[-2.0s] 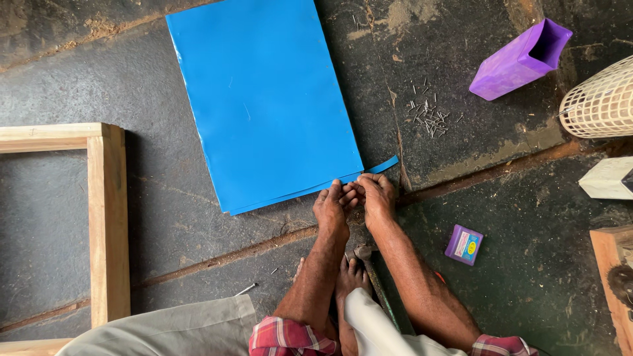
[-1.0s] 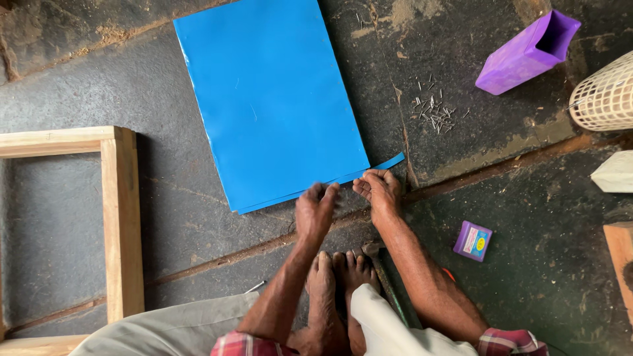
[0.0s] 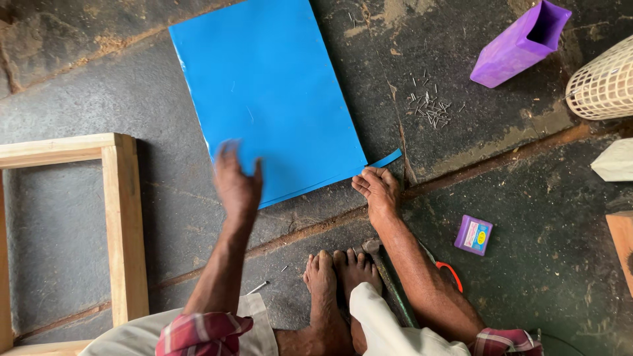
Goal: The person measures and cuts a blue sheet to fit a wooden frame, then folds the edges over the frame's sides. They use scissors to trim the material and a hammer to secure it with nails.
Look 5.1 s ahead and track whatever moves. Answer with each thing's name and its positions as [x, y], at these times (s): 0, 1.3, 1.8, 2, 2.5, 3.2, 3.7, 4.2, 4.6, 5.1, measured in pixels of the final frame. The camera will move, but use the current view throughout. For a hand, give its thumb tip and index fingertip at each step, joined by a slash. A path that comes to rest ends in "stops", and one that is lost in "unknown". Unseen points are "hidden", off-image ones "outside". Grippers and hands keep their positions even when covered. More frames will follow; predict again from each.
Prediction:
large blue sheet: [267, 103] [263, 94] [262, 95] [241, 100] [265, 94] [310, 119] [303, 104] [253, 92] [275, 85] [286, 110]
long thin blue strip: [309, 189] [310, 219] [166, 334] [166, 334] [166, 334] [166, 334] [166, 334] [290, 201] [316, 181] [286, 184]
left hand: [262, 160]/[242, 142] [205, 126]/[213, 128] [218, 117]/[228, 122] [213, 118]/[225, 123] [231, 92]/[242, 101] [277, 70]/[290, 87] [250, 76]/[268, 97] [218, 111]/[232, 119] [229, 110]/[236, 114] [231, 101]/[244, 109]
right hand: [366, 171]/[367, 170] [394, 216]/[395, 205] [312, 245]/[326, 213] [260, 213]/[272, 194] [287, 152]/[293, 159] [302, 155]/[311, 160] [307, 183]/[318, 170] [337, 176]/[313, 179] [344, 161]/[328, 163] [339, 170]/[334, 169]

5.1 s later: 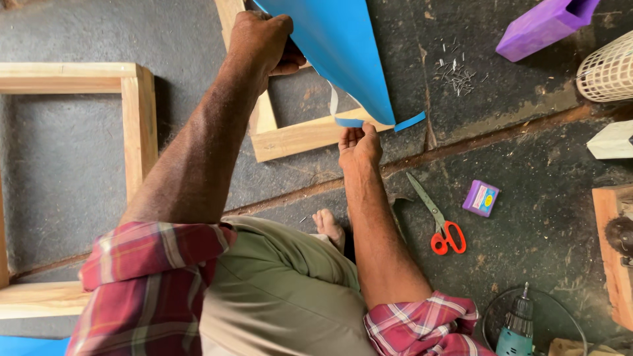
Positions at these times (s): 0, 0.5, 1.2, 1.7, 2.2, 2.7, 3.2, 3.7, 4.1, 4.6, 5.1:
large blue sheet: [336, 44] [347, 59] [350, 72] [348, 76] [336, 74] [311, 53] [306, 50] [297, 35] [293, 27] stops
long thin blue strip: [342, 121] [367, 133] [360, 132] [357, 131] [345, 126] [337, 136] [327, 130] [319, 133] [306, 123] [300, 122] [295, 123]
left hand: [288, 24]/[298, 36] [282, 34]/[293, 41] [285, 24]/[294, 50] [282, 29]/[294, 55] [272, 58]/[276, 67] [256, 104]/[258, 109] [261, 141]/[257, 153] [259, 154]/[266, 158] [261, 155]/[264, 156] stops
right hand: [366, 121]/[360, 121] [378, 132]/[375, 131] [378, 130]/[378, 128] [377, 129]/[378, 126] [379, 129]/[380, 126] [383, 131]/[382, 131] [385, 126]/[385, 127] [392, 123]/[391, 123] [384, 122]/[381, 120] [376, 121]/[375, 121] [326, 140]/[328, 124]

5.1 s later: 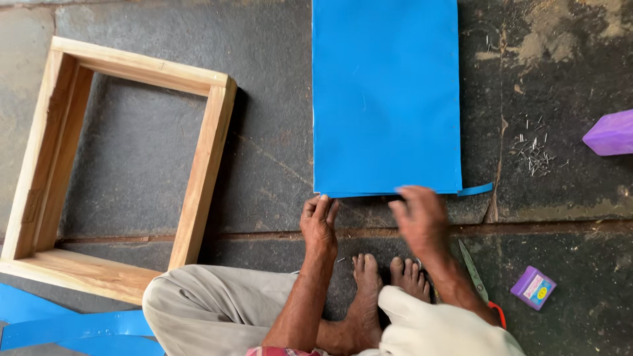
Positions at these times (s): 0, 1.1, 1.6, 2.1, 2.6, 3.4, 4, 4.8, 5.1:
left hand: [323, 198]/[323, 201] [317, 195]/[317, 196] [314, 195]/[313, 198] [315, 194]/[315, 197] [314, 193]/[314, 194] [333, 198]/[334, 168] [328, 193]/[333, 170] [325, 200]/[324, 202] [331, 192]/[330, 196]
right hand: [394, 206]/[400, 192] [441, 204]/[446, 186] [452, 199]/[456, 184] [452, 198]/[457, 185] [450, 196]/[456, 181] [407, 199]/[409, 178] [418, 211]/[423, 189] [466, 200]/[464, 199] [464, 198]/[462, 198]

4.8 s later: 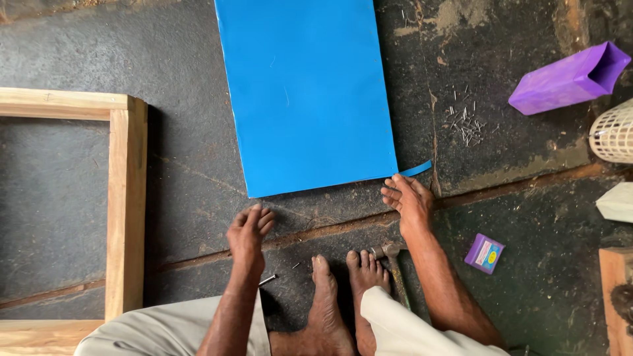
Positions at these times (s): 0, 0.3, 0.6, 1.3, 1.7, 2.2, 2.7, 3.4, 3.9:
left hand: [256, 208]/[257, 209] [260, 199]/[262, 202] [259, 202]/[260, 204] [264, 203]/[267, 206] [337, 197]/[335, 165] [337, 190]/[341, 164] [338, 190]/[341, 164] [393, 185]/[390, 156] [393, 180]/[392, 153]
right hand: [397, 179]/[396, 178] [394, 177]/[394, 176] [395, 177]/[394, 176] [394, 176]/[391, 177] [393, 176]/[390, 177] [392, 176]/[390, 178] [394, 177]/[391, 178] [395, 286]/[408, 273] [397, 284]/[408, 273]

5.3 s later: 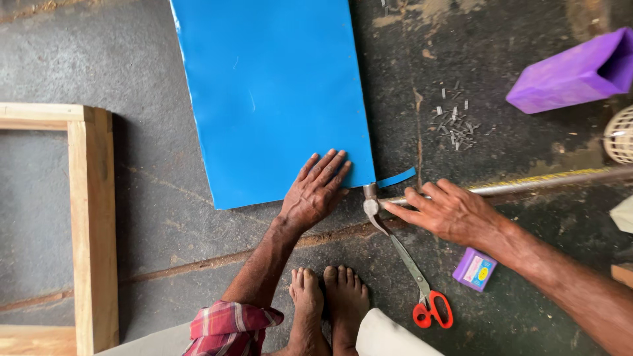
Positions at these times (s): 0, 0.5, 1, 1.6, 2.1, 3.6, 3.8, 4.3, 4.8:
short blue strip with white back: [397, 179] [397, 179] [397, 179] [399, 192] hidden [420, 212] stops
claw hammer: [401, 201] [397, 214] [363, 235] [359, 245] stops
left hand: [347, 192]/[351, 162] [347, 193]/[350, 161] [346, 207]/[334, 165] [303, 223]/[284, 186] [267, 218]/[237, 191] [315, 217]/[317, 184] [322, 214]/[326, 178] [324, 215]/[333, 180] [337, 215]/[333, 176]
right hand: [426, 208]/[390, 208] [420, 220]/[387, 217] [372, 260]/[365, 229] [413, 190]/[409, 177] [393, 195]/[394, 173] [369, 262]/[374, 245] [393, 214]/[392, 197] [451, 148]/[450, 141] [457, 151]/[456, 144]

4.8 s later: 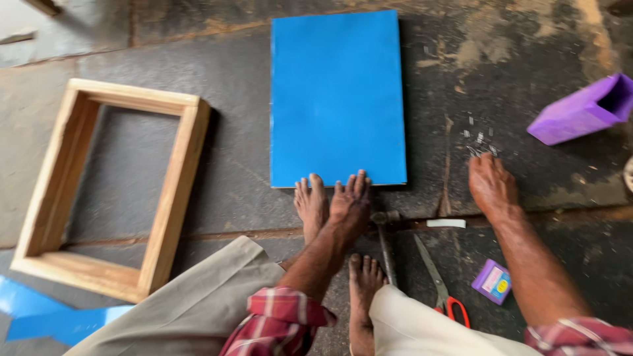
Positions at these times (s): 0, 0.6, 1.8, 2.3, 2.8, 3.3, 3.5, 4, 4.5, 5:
claw hammer: [385, 242] [385, 242] [385, 242] [385, 242] [385, 242] [382, 249] [388, 253] [439, 181] [420, 179] [425, 179]
small metal nail: hidden [469, 147] [461, 187] [436, 211] [416, 230] [394, 137] [403, 143] [402, 154] [396, 159] [402, 163]
left hand: [367, 210]/[369, 176] [381, 202]/[381, 172] [395, 180]/[397, 162] [394, 190]/[395, 173] [412, 232]/[413, 222] [394, 142]/[393, 140] [399, 148]/[399, 143] [399, 159]/[399, 155] [397, 164]/[396, 159] [401, 167]/[399, 155]
right hand: [479, 171]/[479, 165] [475, 160]/[475, 156] [465, 198]/[465, 186] [437, 218]/[437, 211] [422, 238]/[420, 239] [384, 286]/[395, 265] [396, 292]/[400, 275] [440, 225]/[449, 201] [428, 219]/[431, 189] [432, 220]/[437, 189]

